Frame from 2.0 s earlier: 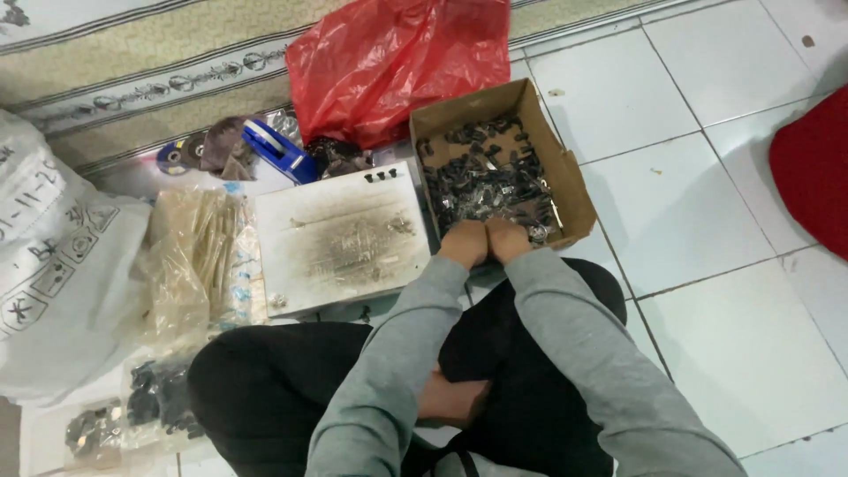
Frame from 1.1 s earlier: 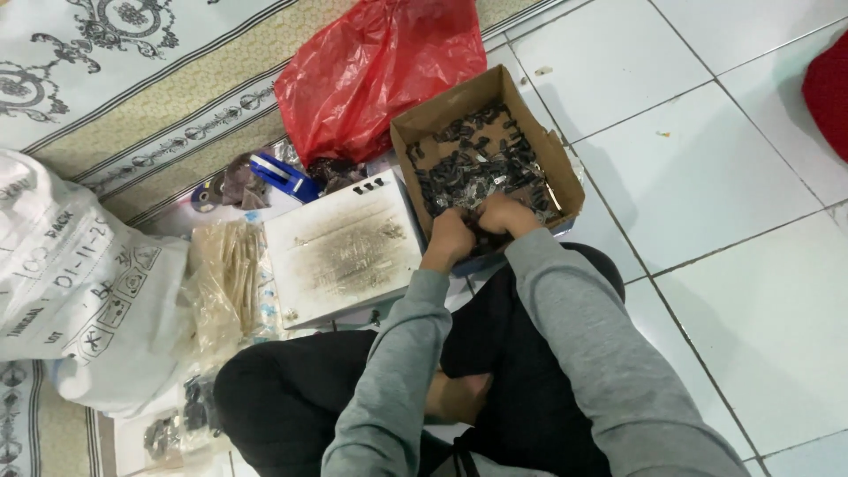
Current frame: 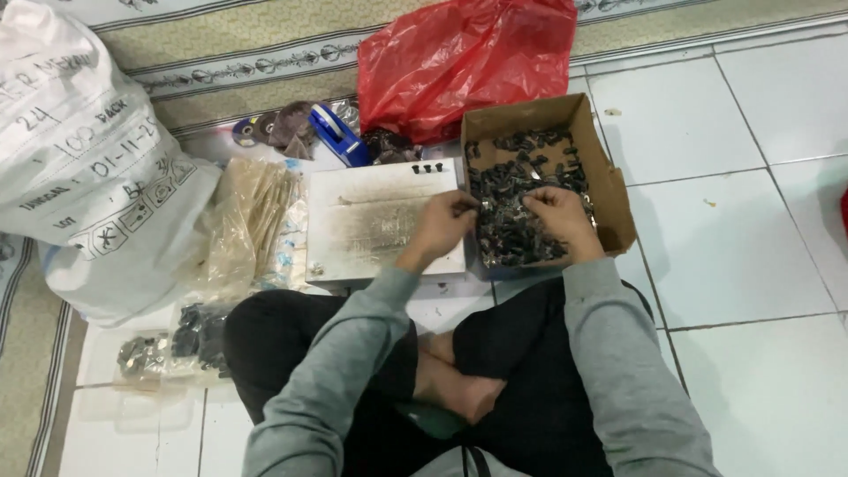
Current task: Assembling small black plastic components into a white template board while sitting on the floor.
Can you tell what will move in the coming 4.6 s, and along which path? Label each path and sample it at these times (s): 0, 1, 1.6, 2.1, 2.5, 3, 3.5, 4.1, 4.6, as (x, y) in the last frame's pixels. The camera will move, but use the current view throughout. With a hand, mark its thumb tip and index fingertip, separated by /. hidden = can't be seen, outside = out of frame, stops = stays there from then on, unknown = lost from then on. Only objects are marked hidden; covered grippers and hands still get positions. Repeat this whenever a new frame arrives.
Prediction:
small black plastic component: (474, 205) (409, 211) (414, 216) (417, 216) (405, 211) (408, 206) (398, 190) (400, 177) (409, 176)
left hand: (470, 215)/(474, 205) (392, 209)/(398, 200) (401, 214)/(405, 206) (407, 218)/(410, 208) (398, 212)/(402, 205) (394, 208)/(399, 201) (384, 193)/(389, 185) (386, 195)/(387, 177) (400, 195)/(401, 179)
right hand: (525, 201)/(527, 202) (411, 207)/(411, 212) (411, 215)/(409, 217) (415, 218)/(415, 220) (418, 281)/(410, 272) (402, 211)/(406, 207) (404, 203)/(410, 182) (402, 177)/(386, 146) (407, 180)/(390, 155)

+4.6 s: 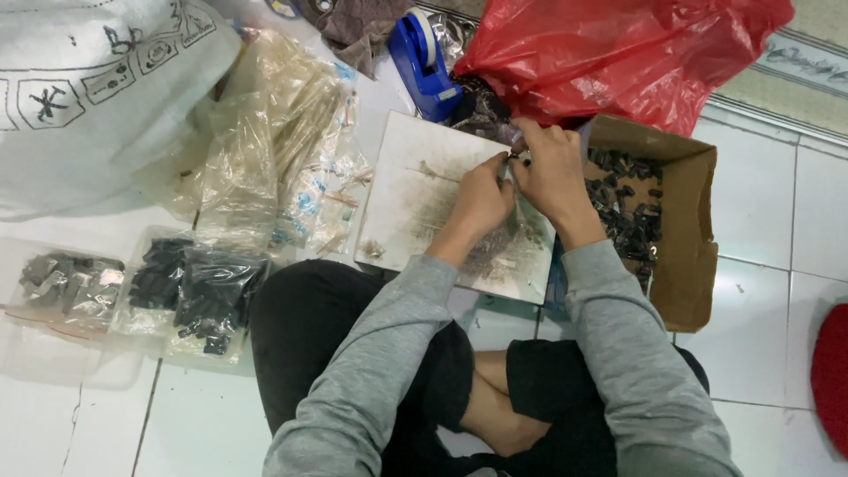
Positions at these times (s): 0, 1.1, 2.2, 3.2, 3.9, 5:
small black plastic component: hidden hidden hidden (568, 218) (533, 209) (532, 210)
left hand: (505, 182)/(503, 157) (504, 317)/(518, 311) (582, 250)/(581, 246) (579, 231)/(583, 223) (530, 212)/(534, 206) (535, 213)/(542, 198)
right hand: (517, 164)/(514, 127) (628, 268)/(631, 250) (615, 277)/(605, 267) (628, 237)/(621, 235) (553, 218)/(548, 220) (545, 219)/(547, 214)

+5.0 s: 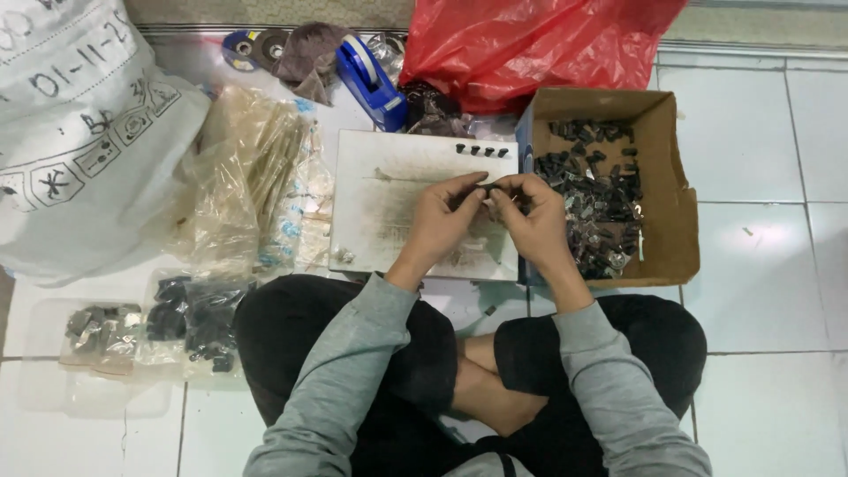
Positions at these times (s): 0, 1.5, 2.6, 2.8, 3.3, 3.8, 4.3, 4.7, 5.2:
small black plastic component: (486, 191) (447, 146) (442, 137) stops
left hand: (482, 192)/(487, 177) (448, 183)/(434, 151) (548, 233)/(543, 241) (533, 221)/(529, 232) (550, 229)/(546, 238) (572, 227)/(571, 221) (570, 207)/(559, 204) (572, 212)/(564, 207) (564, 211)/(562, 205)
right hand: (491, 195)/(494, 190) (456, 146)/(456, 131) (541, 236)/(540, 232) (548, 223)/(545, 227) (566, 226)/(562, 232) (575, 220)/(577, 224) (564, 205)/(560, 204) (568, 208)/(566, 210) (596, 200)/(586, 201)

